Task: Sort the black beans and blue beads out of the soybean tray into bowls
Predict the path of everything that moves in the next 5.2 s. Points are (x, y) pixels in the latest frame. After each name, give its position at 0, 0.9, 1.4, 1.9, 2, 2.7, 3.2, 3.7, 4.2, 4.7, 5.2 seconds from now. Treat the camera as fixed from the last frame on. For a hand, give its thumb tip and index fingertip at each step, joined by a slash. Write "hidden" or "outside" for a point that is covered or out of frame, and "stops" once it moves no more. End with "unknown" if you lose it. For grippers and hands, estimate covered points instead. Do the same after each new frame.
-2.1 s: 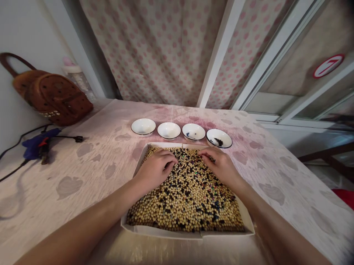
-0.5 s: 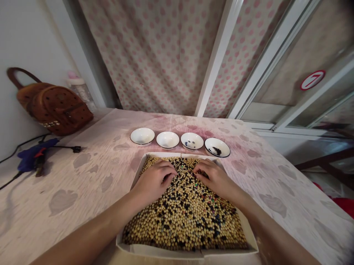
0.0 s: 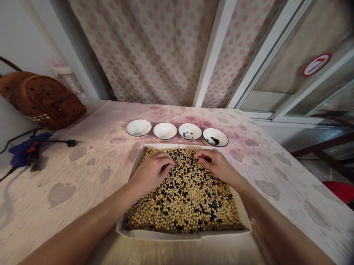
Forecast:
right hand: (200, 159)/(195, 159) (195, 167)/(188, 166) (194, 166)/(187, 164) (193, 166)/(189, 166) (193, 165)/(190, 166) (211, 146)/(208, 146) (223, 141)/(219, 139) (189, 177)/(181, 176) (198, 168)/(194, 166) (203, 165)/(198, 166) (202, 166)/(198, 166)

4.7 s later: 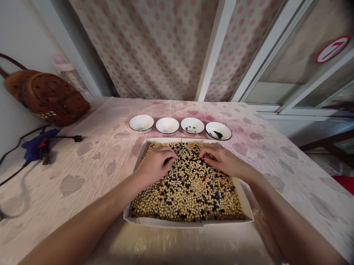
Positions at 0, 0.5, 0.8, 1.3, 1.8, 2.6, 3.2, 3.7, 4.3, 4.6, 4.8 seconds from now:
right hand: (206, 158)/(201, 159) (205, 159)/(201, 159) (203, 161)/(200, 163) (203, 153)/(203, 157) (214, 143)/(208, 142) (224, 137)/(219, 134) (199, 160)/(194, 160) (198, 159)/(196, 162) (210, 143)/(208, 143) (225, 137)/(221, 133) (224, 138)/(220, 136)

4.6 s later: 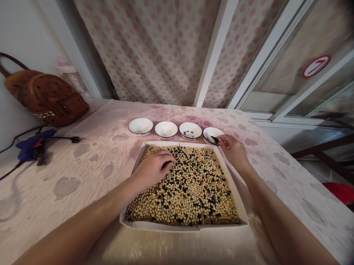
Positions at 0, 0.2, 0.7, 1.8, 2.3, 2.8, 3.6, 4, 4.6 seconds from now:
left hand: (172, 162)/(178, 163) (172, 162)/(178, 163) (179, 172)/(181, 166) (178, 169)/(181, 165) stops
right hand: (222, 142)/(217, 138) (220, 142)/(217, 141) (201, 164)/(199, 161) (197, 168)/(193, 169) (200, 159)/(196, 161) (199, 166)/(196, 166) (201, 166)/(196, 168) (203, 170)/(198, 169) (201, 167)/(199, 170)

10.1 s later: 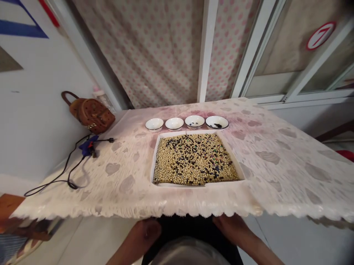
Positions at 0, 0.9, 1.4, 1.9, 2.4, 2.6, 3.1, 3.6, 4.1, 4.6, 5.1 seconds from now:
white cardboard tray of soybeans: (192, 158) (186, 161) (187, 165) stops
left hand: (162, 233)/(163, 236) (148, 151)/(154, 146) (175, 137)/(180, 137) (173, 141)/(179, 140) stops
right hand: (212, 218)/(208, 222) (223, 149)/(217, 141) (187, 138)/(179, 138) (187, 139)/(183, 141) (190, 135)/(185, 136) (191, 134)/(187, 133) (218, 123)/(216, 123) (189, 142)/(183, 140) (188, 141)/(184, 142) (188, 141)/(187, 143) (214, 123)/(213, 121)

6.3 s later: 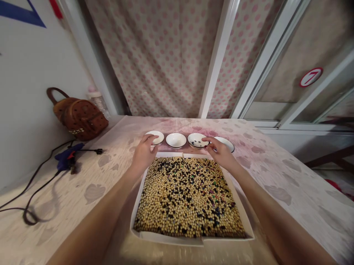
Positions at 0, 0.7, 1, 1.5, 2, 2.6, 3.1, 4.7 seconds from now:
empty white bowl with dark rim: (155, 137) (148, 139) (147, 140) stops
empty white bowl with dark rim: (176, 140) (172, 141) (168, 142) stops
left hand: (157, 145)/(160, 138) (146, 149)/(150, 146) (143, 149)/(149, 146) (147, 153)/(146, 143) (144, 145)/(146, 143) (151, 146)/(153, 146) (154, 148)/(156, 149) (160, 152)/(162, 152)
right hand: (207, 147)/(202, 141) (183, 149)/(173, 148) (179, 150)/(169, 149) (202, 147)/(197, 144) (203, 149)/(196, 147) (201, 151)/(196, 148) (200, 145)/(198, 146) unknown

